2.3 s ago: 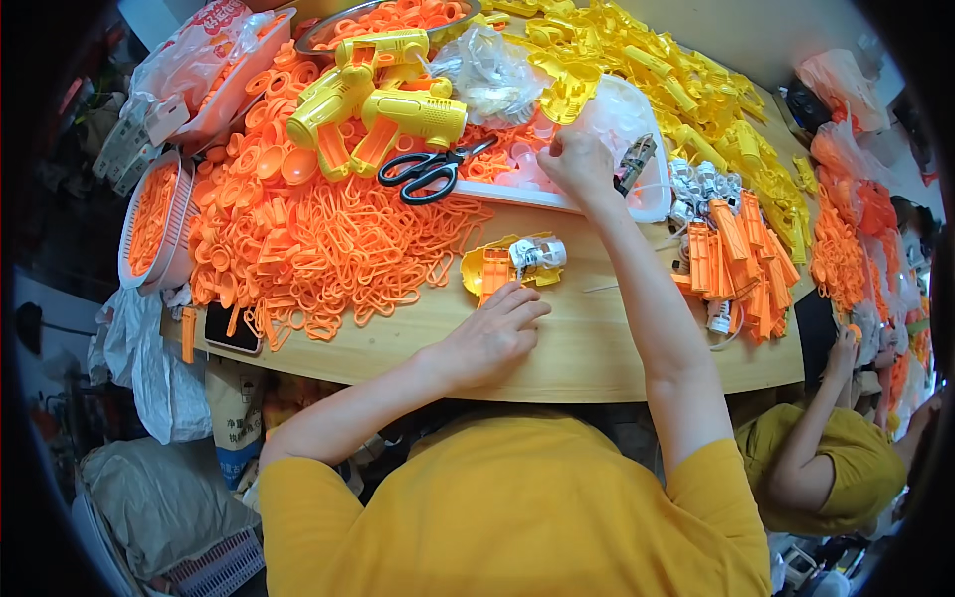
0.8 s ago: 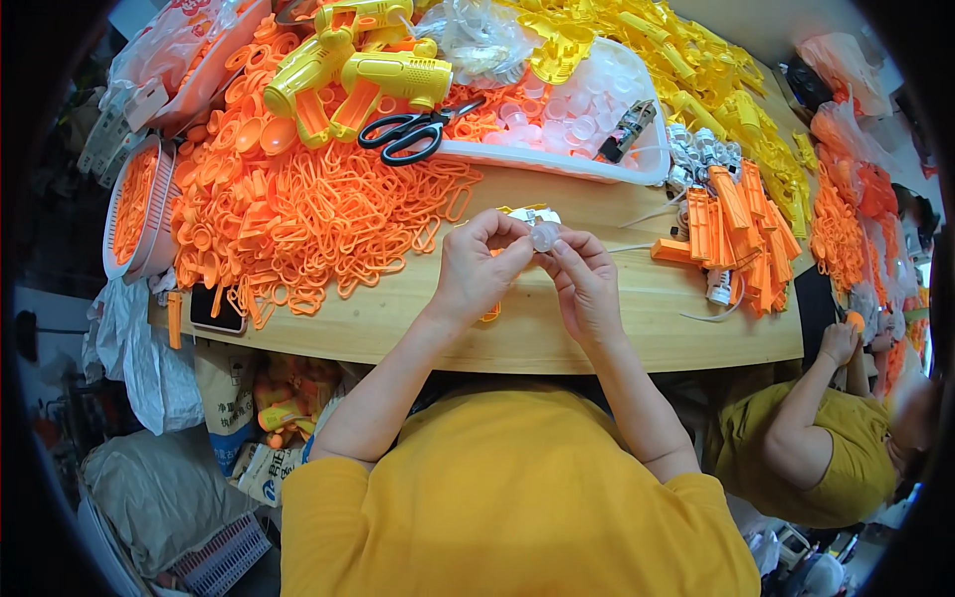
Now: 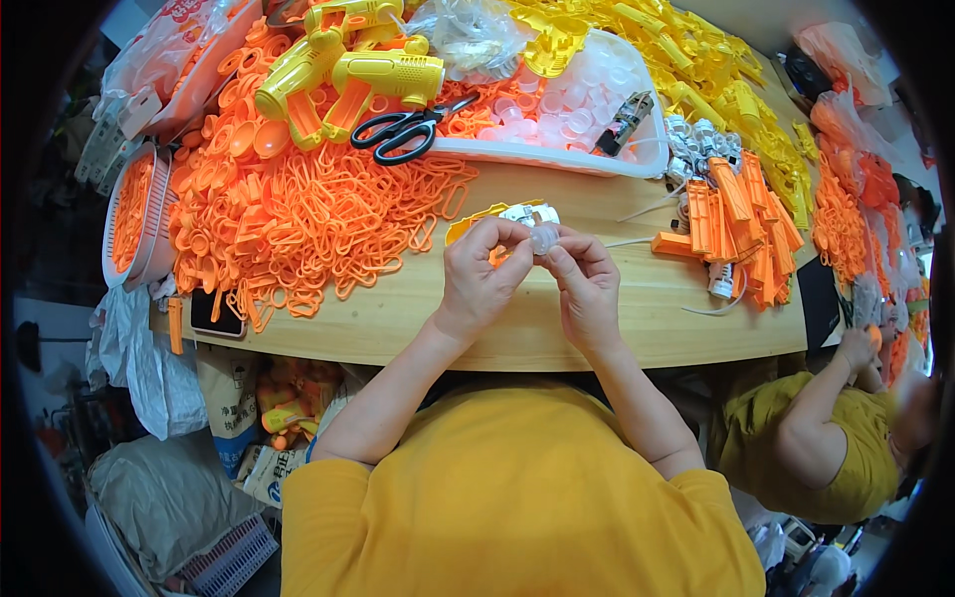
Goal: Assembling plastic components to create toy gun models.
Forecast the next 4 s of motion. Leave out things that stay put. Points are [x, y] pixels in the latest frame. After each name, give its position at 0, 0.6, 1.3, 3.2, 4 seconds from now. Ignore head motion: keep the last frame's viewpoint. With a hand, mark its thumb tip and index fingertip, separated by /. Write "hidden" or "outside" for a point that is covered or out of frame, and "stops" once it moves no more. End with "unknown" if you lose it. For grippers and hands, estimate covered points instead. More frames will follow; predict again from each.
small translucent plastic cap: [545, 237] [525, 260] hidden [525, 248] hidden
left hand: [526, 243]/[523, 238] [535, 287]/[541, 238] [529, 300]/[542, 267] [516, 261]/[526, 236] [524, 254]/[533, 247]
right hand: [557, 250]/[554, 245] [540, 275]/[532, 264] [534, 284]/[532, 283] [546, 251]/[511, 221] [540, 250]/[511, 220]

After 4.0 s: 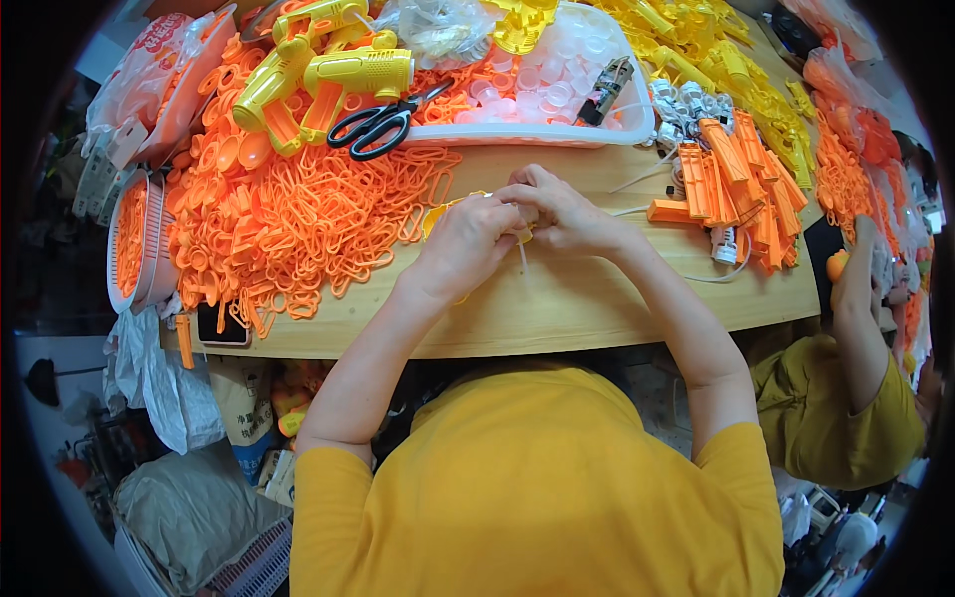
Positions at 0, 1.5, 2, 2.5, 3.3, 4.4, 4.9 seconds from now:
yellow toy gun body with motor and orange grip: [475, 212] [494, 243] [494, 243] [494, 243] [494, 243] [497, 250] [530, 263]
yellow toy gun cover shell: hidden [697, 80] [736, 28] [510, 111] [492, 217] [509, 229] [532, 249]
left hand: [512, 236]/[521, 228] [508, 276]/[517, 243] [518, 278]/[527, 245] [476, 200]/[430, 145] [488, 248]/[469, 193] [504, 259]/[493, 204] [517, 268]/[501, 215]
right hand: [531, 230]/[497, 202] [649, 74]/[655, 72] [718, 33]/[709, 38] [523, 177]/[509, 193] [587, 246]/[589, 231] [573, 228]/[570, 220] [556, 258]/[564, 220]

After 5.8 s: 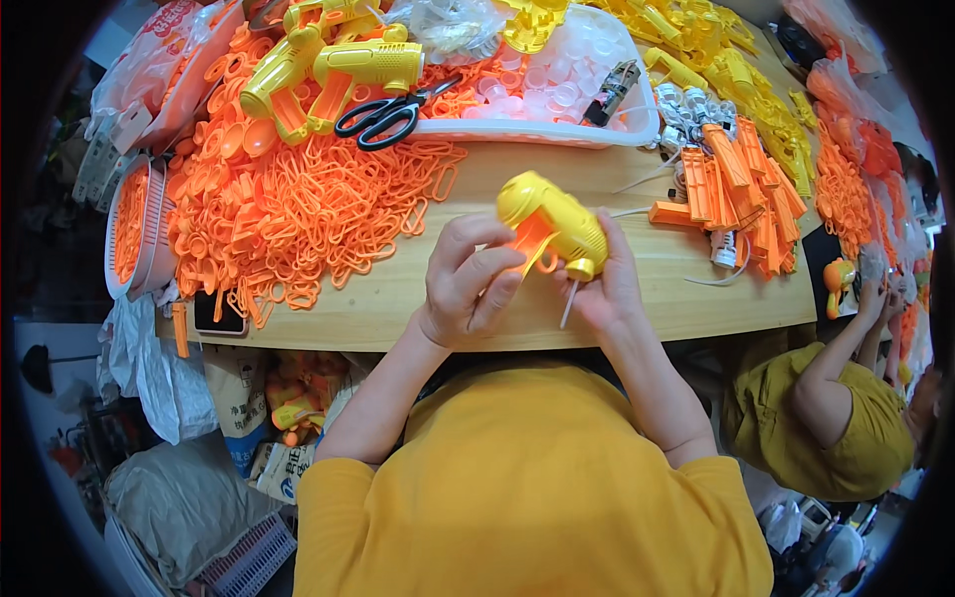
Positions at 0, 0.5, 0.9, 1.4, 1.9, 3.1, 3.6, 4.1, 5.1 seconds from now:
yellow toy gun body with motor and orange grip: [552, 231] [509, 291] [544, 243] [562, 235] [567, 232] [517, 247] [252, 10] [266, 53] [251, 54]
yellow toy gun cover shell: [560, 221] [520, 291] [556, 243] [578, 239] [581, 235] [515, 242] outside [266, 50] [251, 52]
open yellow toy gun half shell: [533, 22] [533, 22] [533, 22] [533, 22] [533, 22] [533, 22] [533, 22] [530, 23] [517, 243]
left hand: [517, 277]/[510, 242] [422, 197]/[452, 236] [434, 218]/[465, 223] [539, 262]/[523, 262] [554, 293]/[521, 292] [497, 273]/[509, 197] [228, 7]/[209, 21] [229, 54]/[237, 78] [529, 296]/[526, 253]
right hand: [601, 212]/[564, 217] [546, 271]/[487, 317] [565, 267]/[525, 258] [581, 279]/[542, 238] [573, 285]/[546, 233] [519, 288]/[520, 214] [599, 148]/[607, 131] [545, 31]/[569, 34] [578, 238]/[594, 234]

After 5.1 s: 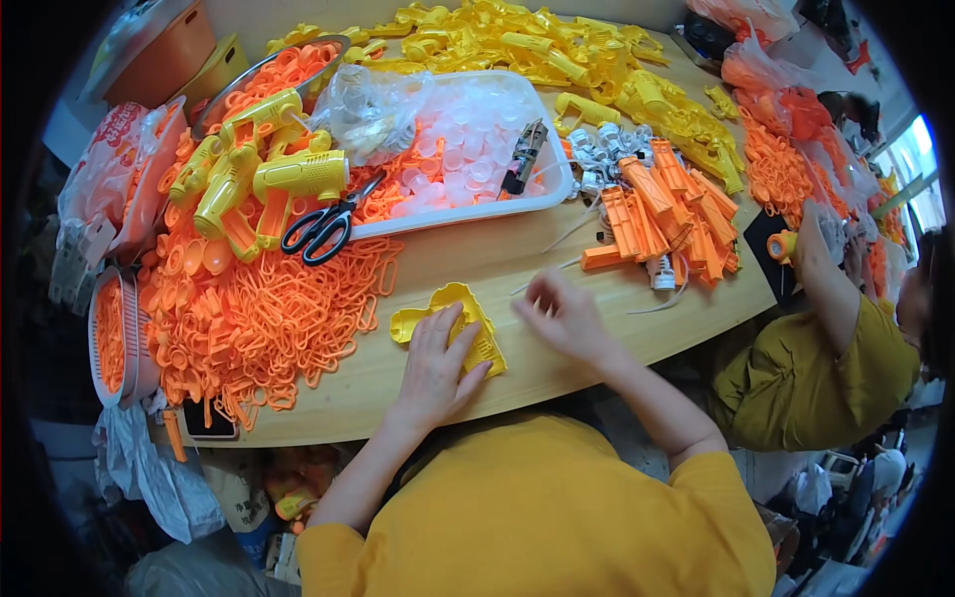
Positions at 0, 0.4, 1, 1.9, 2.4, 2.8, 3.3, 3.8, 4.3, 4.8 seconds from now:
white motor unit wired to orange battery box: hidden [641, 146] [610, 135] [633, 123] [639, 106] [568, 189] [498, 362] [481, 317] [490, 311] [509, 317]
left hand: [484, 365]/[473, 327] [488, 367]/[479, 332] [485, 367]/[479, 335] [486, 368]/[476, 335] [490, 364]/[478, 329] [525, 288]/[507, 254] [452, 318]/[448, 293] [407, 359]/[396, 312] [433, 375]/[418, 352] [468, 380]/[447, 362]
right hand: [517, 303]/[532, 296] [632, 147]/[642, 143] [606, 136]/[619, 125] [628, 124]/[637, 113] [671, 92]/[666, 89] [629, 186]/[614, 159] [505, 349]/[480, 356] [485, 335]/[474, 301] [468, 324]/[475, 301] [522, 265]/[504, 293]

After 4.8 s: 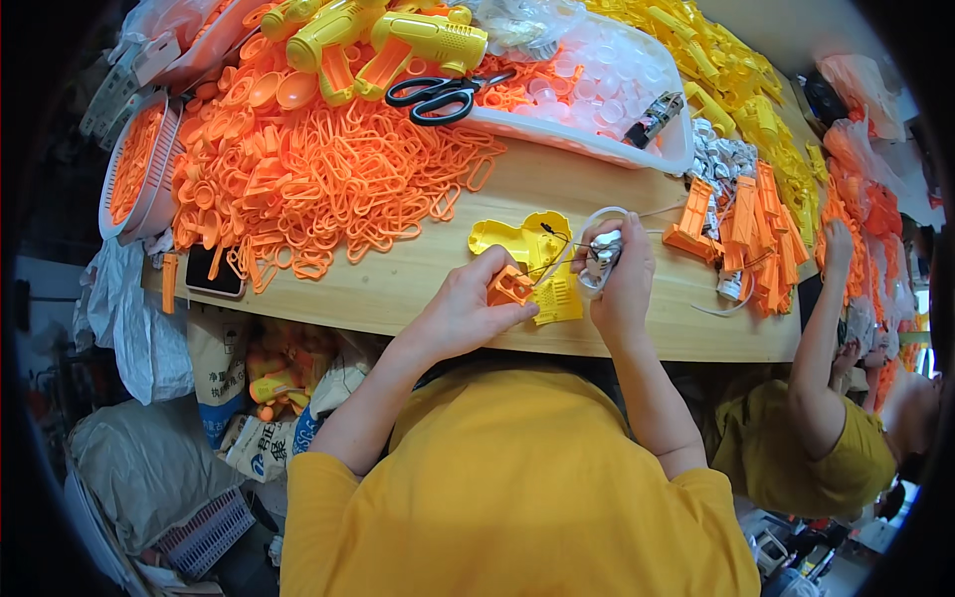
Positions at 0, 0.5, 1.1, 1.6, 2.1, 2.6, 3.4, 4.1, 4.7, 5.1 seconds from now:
open yellow toy gun half shell: [533, 255] [533, 255] [533, 255] [533, 255] [533, 255] [533, 255] [533, 255] [533, 255] [596, 278] [603, 251]
white motor unit wired to orange battery box: [600, 258] [593, 266] [610, 258] [597, 274] [593, 283] [562, 232] [573, 267] [597, 248] [577, 234] [542, 219]
left hand: [533, 308]/[514, 282] [547, 297]/[537, 308] [550, 306]/[538, 316] [547, 311]/[538, 321] [544, 283]/[549, 268] [536, 253]/[529, 245] [532, 277]/[532, 271] [580, 268]/[605, 239] [579, 259]/[566, 212] [554, 233]/[545, 207]
right hand: [633, 213]/[604, 232] [633, 219]/[603, 197] [633, 254]/[660, 210] [635, 239]/[613, 214] [626, 242]/[594, 220] [564, 183]/[543, 162] [581, 263]/[572, 228] [577, 249]/[612, 197] [582, 312]/[624, 246] [570, 281]/[657, 234]

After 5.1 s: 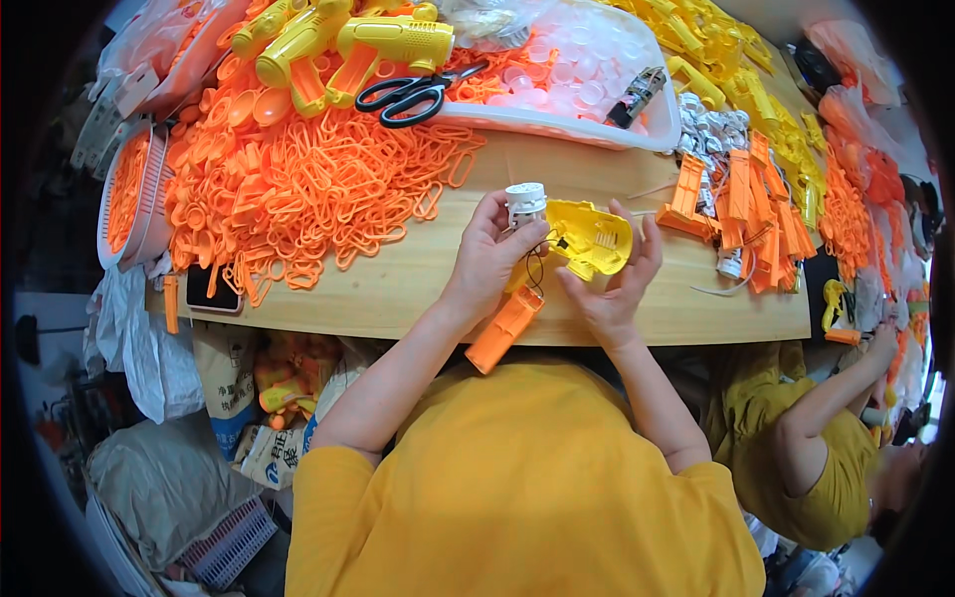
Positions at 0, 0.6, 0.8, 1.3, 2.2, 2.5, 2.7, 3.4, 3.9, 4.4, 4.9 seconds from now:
open yellow toy gun half shell: [585, 239] [610, 215] [607, 213] [534, 309] [578, 249] [570, 245] [570, 246] [579, 254] [586, 249] [536, 276] [537, 233]
white motor unit wired to orange battery box: [525, 210] [525, 194] [542, 191] [536, 222] [541, 223] [543, 234] [544, 233] [560, 239] [570, 229] [569, 237] [549, 228]
left hand: [539, 223]/[528, 198] [544, 209]/[535, 190] [561, 212]/[544, 180] [527, 240]/[510, 212] [544, 250]/[537, 204] [545, 256]/[540, 208] [547, 256]/[542, 208] [547, 262]/[551, 214] [547, 254]/[555, 207] [558, 252]/[583, 192] [530, 242]/[527, 231]
right hand: [559, 271]/[645, 215] [581, 231]/[656, 200] [585, 234]/[652, 181] [516, 288]/[527, 220] [555, 259]/[599, 199] [542, 266]/[585, 193] [542, 270]/[580, 196] [523, 258]/[578, 212] [543, 233]/[585, 209] [572, 252]/[585, 220] [554, 249]/[560, 233]

